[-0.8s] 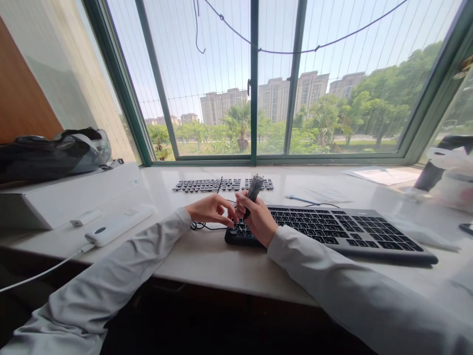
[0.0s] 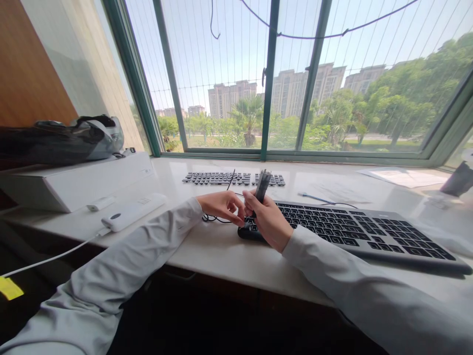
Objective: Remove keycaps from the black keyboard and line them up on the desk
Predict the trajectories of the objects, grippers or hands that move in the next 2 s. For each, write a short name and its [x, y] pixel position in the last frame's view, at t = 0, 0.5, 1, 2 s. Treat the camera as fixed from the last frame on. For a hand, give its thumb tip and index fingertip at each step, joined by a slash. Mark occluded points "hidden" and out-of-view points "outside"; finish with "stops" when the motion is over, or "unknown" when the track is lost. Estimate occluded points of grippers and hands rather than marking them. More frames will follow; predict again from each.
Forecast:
black keycap puller with brush end: [261, 191] [259, 191] [253, 202] [246, 214]
right hand: [244, 191]/[245, 204] [243, 192]/[243, 203] [236, 202]/[238, 211] [229, 220]/[236, 222]

